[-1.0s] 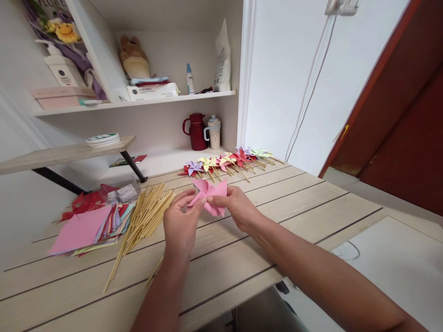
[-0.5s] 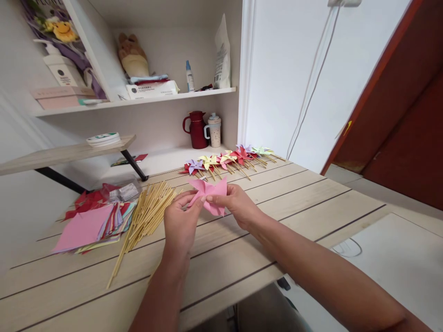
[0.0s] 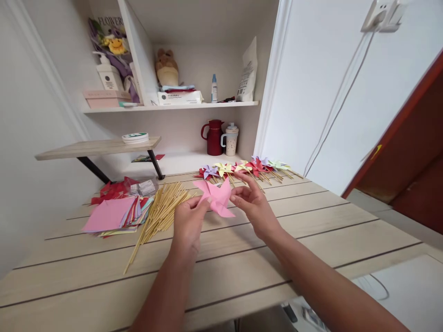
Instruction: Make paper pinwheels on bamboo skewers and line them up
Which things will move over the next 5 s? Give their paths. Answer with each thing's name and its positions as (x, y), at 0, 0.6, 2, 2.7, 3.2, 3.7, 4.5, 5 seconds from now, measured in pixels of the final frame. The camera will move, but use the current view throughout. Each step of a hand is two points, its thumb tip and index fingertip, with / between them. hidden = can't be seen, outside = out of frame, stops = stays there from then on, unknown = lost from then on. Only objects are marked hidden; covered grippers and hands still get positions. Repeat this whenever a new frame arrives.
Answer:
pink paper pinwheel: (215, 197) (218, 199) (224, 196) (225, 196) (222, 195) (226, 199) stops
left hand: (213, 198)/(214, 200) (219, 199)/(217, 199) (223, 200)/(221, 198) (224, 199)/(222, 200) (220, 196)/(217, 195) (223, 199)/(222, 198) stops
right hand: (231, 196)/(235, 173) (227, 200)/(229, 203) (225, 198)/(233, 201) (226, 198)/(232, 203) (229, 198)/(224, 189) (226, 199)/(229, 204) (228, 196)/(232, 204) (228, 196)/(234, 204)

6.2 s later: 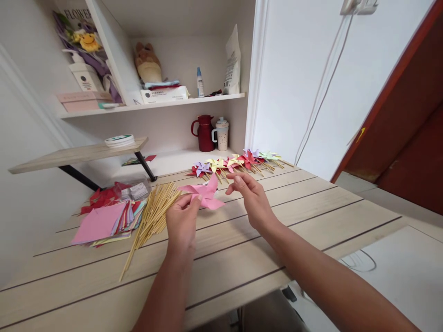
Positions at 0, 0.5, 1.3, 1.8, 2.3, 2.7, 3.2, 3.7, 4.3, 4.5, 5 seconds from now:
pink paper pinwheel: (203, 194) (192, 197) (182, 192) (182, 193) (184, 194) (186, 195) (188, 194) (195, 194) stops
left hand: (202, 196)/(202, 196) (194, 197)/(188, 199) (183, 195)/(179, 197) (183, 197)/(180, 198) (185, 196)/(180, 198) (187, 198)/(182, 199) (190, 197)/(185, 199) (197, 198)/(191, 198) stops
right hand: (235, 176)/(227, 178) (225, 181)/(220, 189) (210, 191)/(212, 190) (212, 186)/(215, 190) (216, 209)/(217, 211) (220, 205)/(216, 205) (220, 211)/(220, 212) (218, 213)/(218, 210) (219, 206)/(216, 207) (219, 205)/(216, 206) (220, 209)/(219, 208)

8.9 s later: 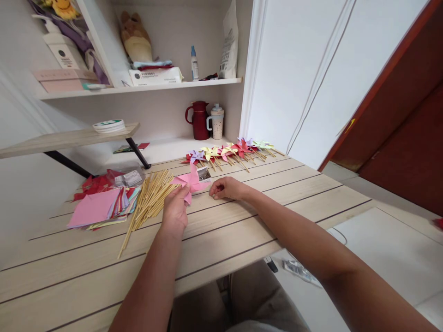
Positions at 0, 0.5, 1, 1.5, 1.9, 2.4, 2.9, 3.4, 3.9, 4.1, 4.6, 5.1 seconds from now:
pink paper pinwheel: (192, 183) (191, 182) (191, 183) (192, 182) (191, 183) (191, 183) (191, 183) (192, 181) (198, 178) stops
small metal pin: hidden hidden hidden hidden hidden hidden hidden (212, 179) (203, 183) hidden hidden hidden
left hand: (194, 184)/(188, 187) (194, 183)/(188, 187) (194, 183)/(188, 187) (193, 184)/(188, 187) (193, 183)/(188, 187) (194, 183)/(188, 187) (194, 183)/(188, 187) (195, 182)/(190, 186) (195, 181)/(195, 183) stops
right hand: (214, 201)/(212, 197) (214, 201)/(212, 197) (213, 201)/(212, 198) (212, 203)/(211, 199) (212, 203)/(212, 199) (212, 203)/(211, 199) (212, 199)/(213, 197) (210, 180)/(213, 182) (202, 186)/(205, 186) (203, 185)/(205, 187) stops

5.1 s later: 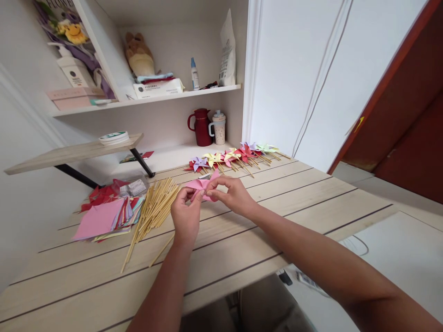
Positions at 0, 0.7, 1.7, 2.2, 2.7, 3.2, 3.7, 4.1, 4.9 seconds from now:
right hand: (207, 192)/(211, 196) (207, 191)/(213, 194) (205, 194)/(206, 189) (207, 194)/(208, 191) (209, 190)/(209, 192) (206, 190)/(206, 190) (207, 190)/(208, 189) (206, 189)/(206, 184) (212, 188)/(207, 191)

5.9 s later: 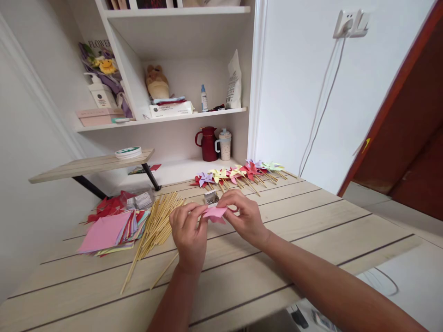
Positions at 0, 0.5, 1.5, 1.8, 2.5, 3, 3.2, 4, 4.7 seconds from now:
pink paper pinwheel: (215, 214) (215, 211) (216, 214) (217, 217) (215, 214) (208, 204) (205, 201) (220, 214) (220, 214)
left hand: (204, 211)/(209, 207) (209, 208)/(209, 202) (205, 212)/(213, 210) (208, 213)/(215, 212) (207, 212)/(211, 211) (203, 206)/(203, 207) (199, 204)/(199, 207) (210, 214)/(217, 210) (209, 213)/(217, 212)
right hand: (221, 207)/(218, 209) (220, 205)/(220, 207) (221, 208)/(216, 210) (220, 209)/(217, 212) (216, 211)/(215, 211) (213, 211)/(214, 192) (214, 208)/(217, 187) (216, 207)/(218, 197) (222, 205)/(216, 210)

